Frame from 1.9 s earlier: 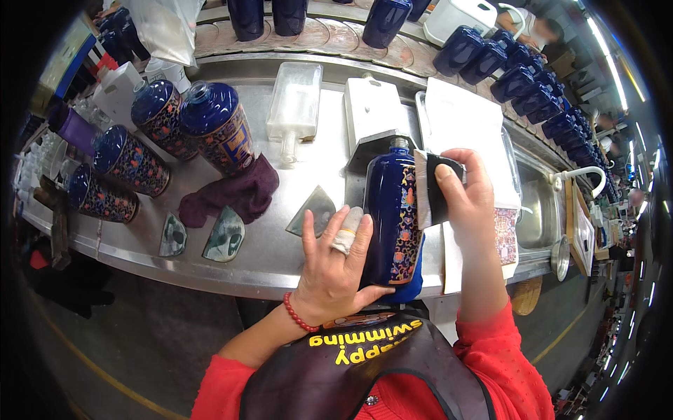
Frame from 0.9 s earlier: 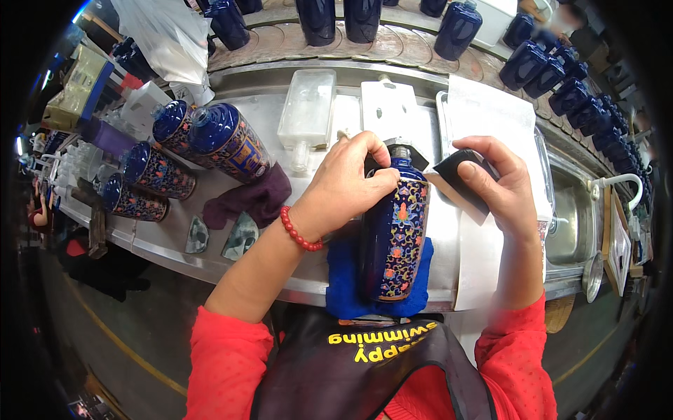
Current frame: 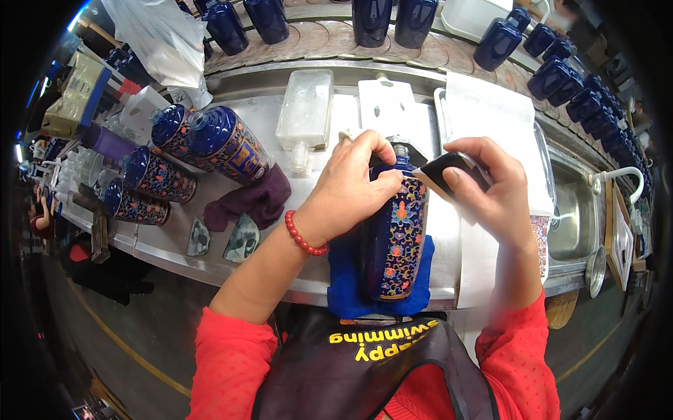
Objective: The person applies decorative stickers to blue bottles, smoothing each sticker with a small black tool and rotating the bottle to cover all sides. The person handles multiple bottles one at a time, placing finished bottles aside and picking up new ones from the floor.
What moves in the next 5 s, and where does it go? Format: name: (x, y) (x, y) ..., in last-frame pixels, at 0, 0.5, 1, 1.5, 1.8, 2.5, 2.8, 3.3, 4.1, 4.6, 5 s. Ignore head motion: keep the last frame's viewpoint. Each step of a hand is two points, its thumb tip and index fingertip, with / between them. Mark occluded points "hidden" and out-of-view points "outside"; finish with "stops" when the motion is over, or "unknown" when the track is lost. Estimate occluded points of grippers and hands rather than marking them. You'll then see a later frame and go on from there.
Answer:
small black squeegee: (450, 181) (448, 183) (439, 163) (435, 162) (436, 163) (440, 162) (450, 180) (459, 201) (472, 212) (468, 195) (451, 203)
left hand: (396, 176)/(385, 160) (396, 177)/(390, 162) (394, 178)/(391, 162) (397, 177)/(393, 159) (398, 178)/(394, 159) (397, 178)/(394, 160) (394, 177)/(392, 162) (384, 174)/(385, 161) (386, 174)/(387, 161) (378, 169)/(378, 165) (386, 177)/(404, 174)
right hand: (447, 172)/(449, 154) (444, 182)/(448, 162) (432, 163)/(423, 157) (420, 174)/(424, 165) (421, 175)/(424, 166) (426, 171)/(428, 165) (435, 159)/(436, 169) (464, 171)/(452, 179) (481, 188)/(468, 197) (479, 191)/(477, 190) (459, 186)/(457, 159)

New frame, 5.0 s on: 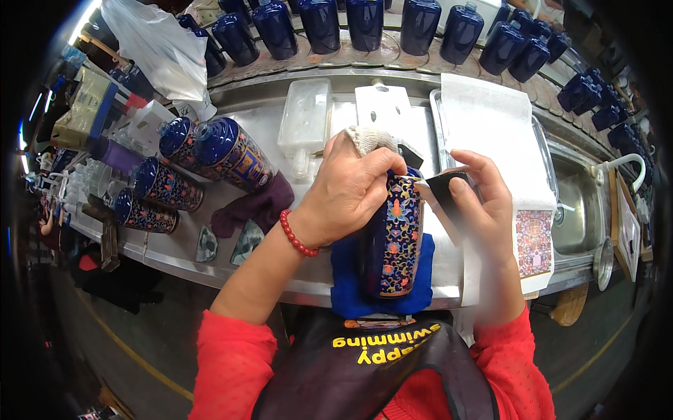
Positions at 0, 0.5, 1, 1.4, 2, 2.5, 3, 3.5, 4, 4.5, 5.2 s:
small black squeegee: (446, 199) (445, 204) (445, 204) (445, 203) (443, 203) (444, 204) (443, 202) (444, 203) (433, 196) (423, 197) (442, 197)
left hand: (380, 177)/(397, 173) (378, 177)/(394, 174) (379, 177)/(395, 174) (384, 177)/(400, 175) (377, 179)/(398, 173) (378, 180)/(399, 176) (376, 179)/(401, 174) (380, 179)/(399, 176) (370, 174)/(380, 167) (368, 179)/(369, 169) (393, 176)/(380, 162)
right hand: (453, 183)/(450, 156) (454, 186)/(450, 164) (455, 187)/(450, 166) (454, 186)/(450, 166) (451, 186)/(448, 166) (452, 185)/(447, 167) (452, 184)/(447, 165) (451, 185)/(447, 164) (442, 174)/(434, 157) (434, 172)/(426, 155) (456, 177)/(449, 159)

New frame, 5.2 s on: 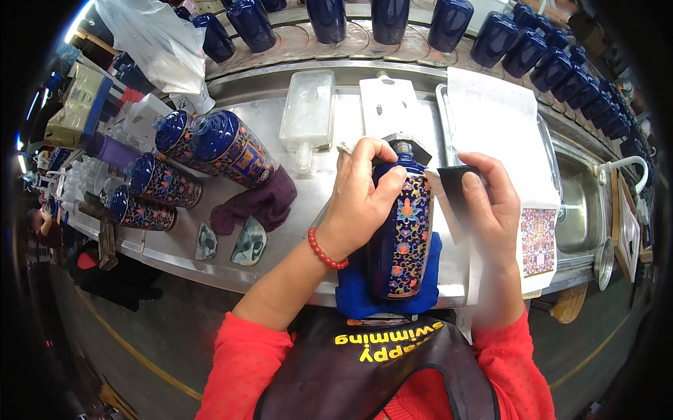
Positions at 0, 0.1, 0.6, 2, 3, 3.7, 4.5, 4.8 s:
left hand: (402, 173)/(388, 158) (398, 170)/(390, 158) (392, 167)/(388, 159) (409, 217)/(407, 173) (407, 221)/(411, 167) (395, 312)/(407, 279) (399, 283)/(363, 224) (398, 286)/(361, 226)
right hand: (467, 175)/(460, 156) (473, 178)/(466, 159) (442, 212)/(424, 181) (440, 213)/(425, 177) (452, 219)/(455, 179) (443, 201)/(447, 188) (423, 297)/(414, 296) (424, 285)/(420, 279)

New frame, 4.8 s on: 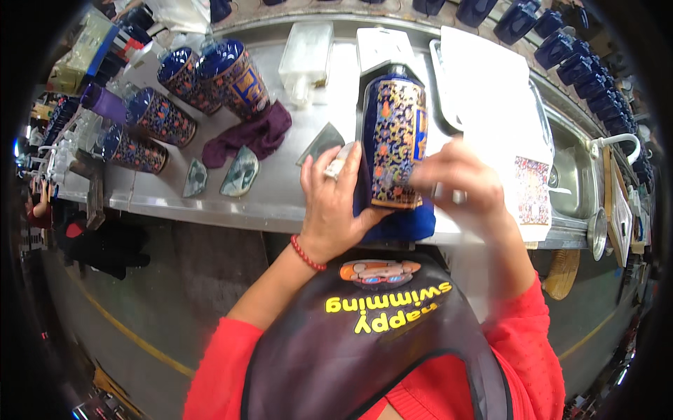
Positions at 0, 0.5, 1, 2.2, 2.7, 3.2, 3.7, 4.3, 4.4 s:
left hand: (393, 212)/(355, 144) (388, 212)/(356, 149) (385, 213)/(352, 148) (388, 214)/(355, 146) (389, 210)/(378, 155) (387, 211)/(378, 155) (378, 215)/(388, 180) (399, 223)/(424, 208) (390, 208)/(408, 176)
right hand: (421, 199)/(419, 184) (401, 182)/(389, 172) (458, 172)/(449, 141) (403, 237)/(411, 195) (398, 206)/(414, 150) (411, 137)/(419, 95) (399, 243)/(402, 196) (435, 211)/(454, 172) (436, 201)/(453, 161)

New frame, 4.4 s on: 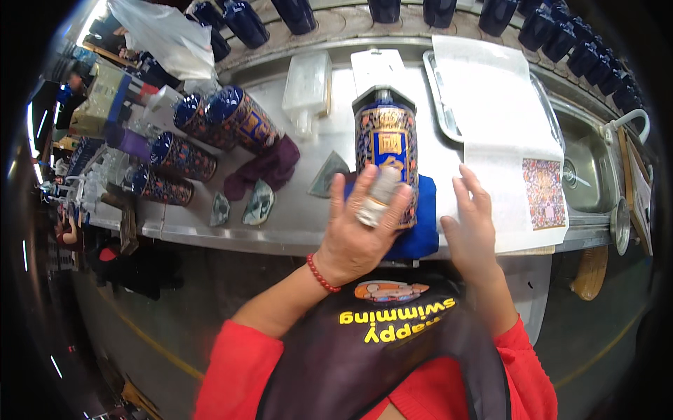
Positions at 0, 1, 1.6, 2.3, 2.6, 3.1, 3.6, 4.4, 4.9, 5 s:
left hand: (393, 228)/(405, 196) (395, 178)/(375, 111) (394, 235)/(385, 167) (387, 229)/(368, 172) (388, 230)/(367, 172) (381, 233)/(371, 187) (383, 236)/(376, 194) (392, 236)/(386, 193) unknown
right hand: (437, 217)/(449, 176) (406, 164)/(412, 122) (410, 214)/(419, 162) (403, 256)/(399, 218) (401, 260)/(399, 224) (408, 257)/(404, 227) (411, 254)/(409, 222) (439, 212)/(433, 178) (429, 215)/(407, 191) (430, 214)/(409, 188)

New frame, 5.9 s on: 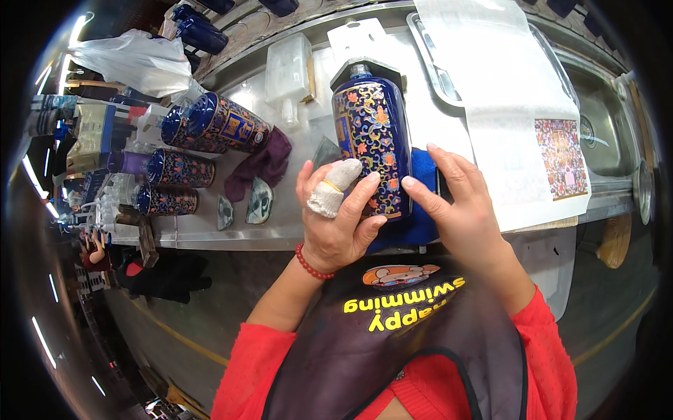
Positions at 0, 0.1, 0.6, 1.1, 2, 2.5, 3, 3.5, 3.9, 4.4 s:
small black squeegee: (444, 184) (444, 184) (444, 184) (444, 184) (444, 184) (444, 184) (444, 184) (444, 184) (461, 172) (480, 159)
right hand: (429, 203)/(404, 179) (427, 201)/(403, 177) (408, 177)/(414, 161) (409, 173)/(414, 159) (411, 172)/(412, 154) (409, 172)/(412, 154) (410, 172)/(416, 159) (411, 170)/(413, 154) (453, 149)/(451, 150) (469, 144)/(474, 126)

